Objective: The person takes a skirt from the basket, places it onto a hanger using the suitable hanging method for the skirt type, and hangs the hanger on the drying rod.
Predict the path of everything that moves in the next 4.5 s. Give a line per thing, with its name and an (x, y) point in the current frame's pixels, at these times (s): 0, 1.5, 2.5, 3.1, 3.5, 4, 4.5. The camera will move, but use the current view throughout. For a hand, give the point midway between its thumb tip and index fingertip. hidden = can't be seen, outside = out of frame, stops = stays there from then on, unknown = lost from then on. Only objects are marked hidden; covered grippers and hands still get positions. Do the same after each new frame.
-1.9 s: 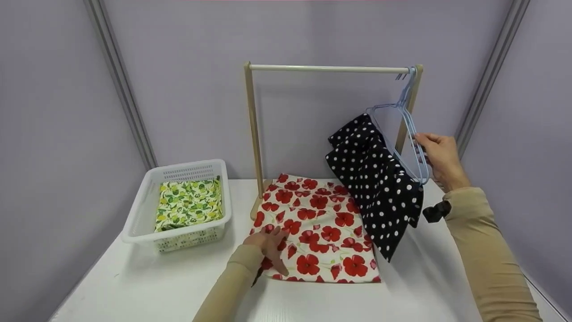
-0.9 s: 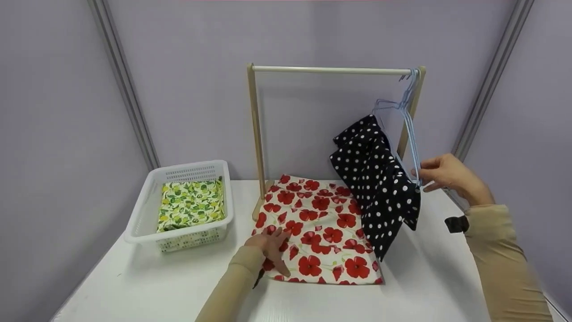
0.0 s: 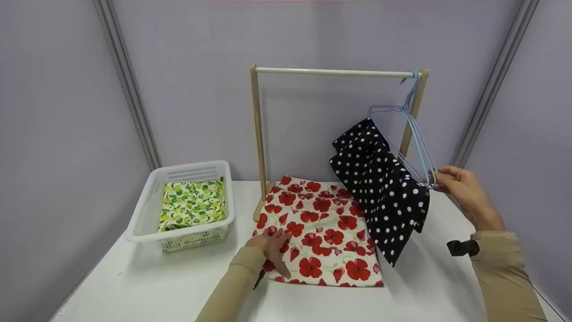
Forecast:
light blue wire hanger: (415, 139) (428, 134) (437, 163) (442, 168) (427, 164) (389, 159) (352, 162)
right hand: (428, 172) (436, 161) (444, 174) (458, 180) (440, 176) (403, 175) (361, 175)

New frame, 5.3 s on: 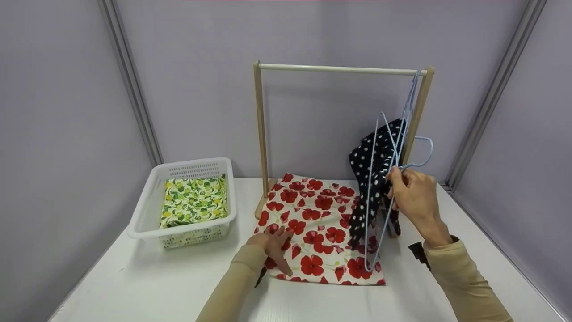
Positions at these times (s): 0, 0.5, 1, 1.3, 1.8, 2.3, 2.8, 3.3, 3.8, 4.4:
light blue wire hanger: (384, 182) (380, 181) (380, 176) (386, 178) (386, 182) (386, 190) (386, 198) (385, 200) (383, 202) (391, 212)
right hand: (388, 173) (379, 171) (382, 163) (387, 162) (383, 163) (383, 172) (380, 179) (380, 181) (379, 181) (386, 190)

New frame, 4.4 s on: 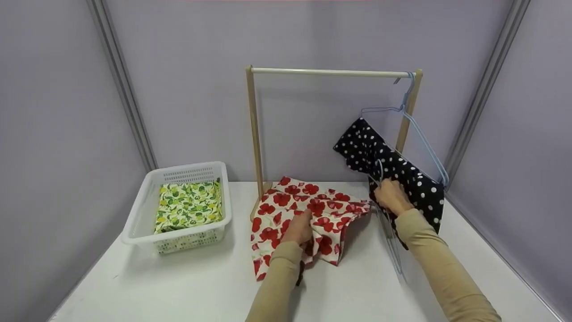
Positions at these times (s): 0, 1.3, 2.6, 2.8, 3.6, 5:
white skirt with red flowers: (308, 224) (310, 223) (313, 233) (313, 232) (309, 234) (313, 239)
light blue wire hanger: (384, 213) (359, 218) (348, 217) (347, 217) (330, 219) (315, 218)
left hand: (312, 222) (311, 210) (327, 233) (332, 236) (334, 229) (315, 199)
right hand: (379, 191) (353, 195) (346, 193) (345, 194) (340, 240) (344, 256)

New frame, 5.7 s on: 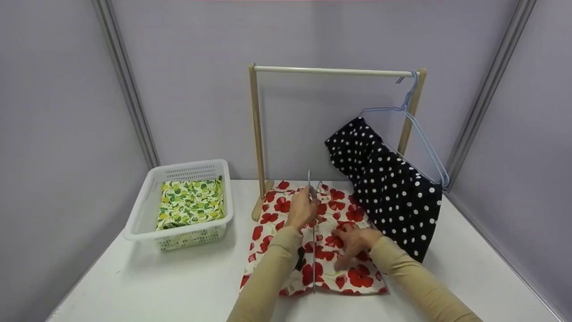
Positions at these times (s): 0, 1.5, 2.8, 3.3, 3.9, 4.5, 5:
white skirt with red flowers: (315, 240) (316, 230) (310, 223) (311, 214) (322, 201) (327, 195) (335, 182)
light blue wire hanger: (314, 224) (316, 199) (320, 185) (327, 175) (338, 166) (343, 161) (358, 144)
left hand: (316, 198) (317, 173) (318, 165) (317, 195) (333, 222) (334, 221) (334, 243)
right hand: (334, 247) (319, 227) (315, 218) (324, 207) (334, 193) (339, 187) (354, 174)

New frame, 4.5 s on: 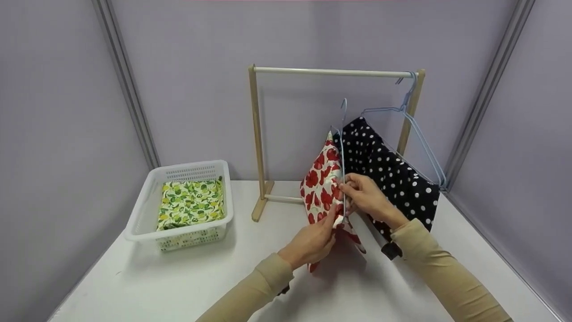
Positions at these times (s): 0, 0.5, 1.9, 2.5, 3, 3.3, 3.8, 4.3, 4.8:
white skirt with red flowers: (326, 195) (335, 182) (364, 174) (368, 175) (366, 175) (366, 177) stops
light blue wire hanger: (342, 161) (357, 145) (393, 131) (398, 134) stops
left hand: (333, 221) (333, 243) (365, 228) (362, 230) (361, 232) (363, 236) (360, 232) (343, 224) unknown
right hand: (338, 187) (353, 175) (387, 148) (395, 151) (393, 149) (397, 139) (415, 133) (415, 140) unknown

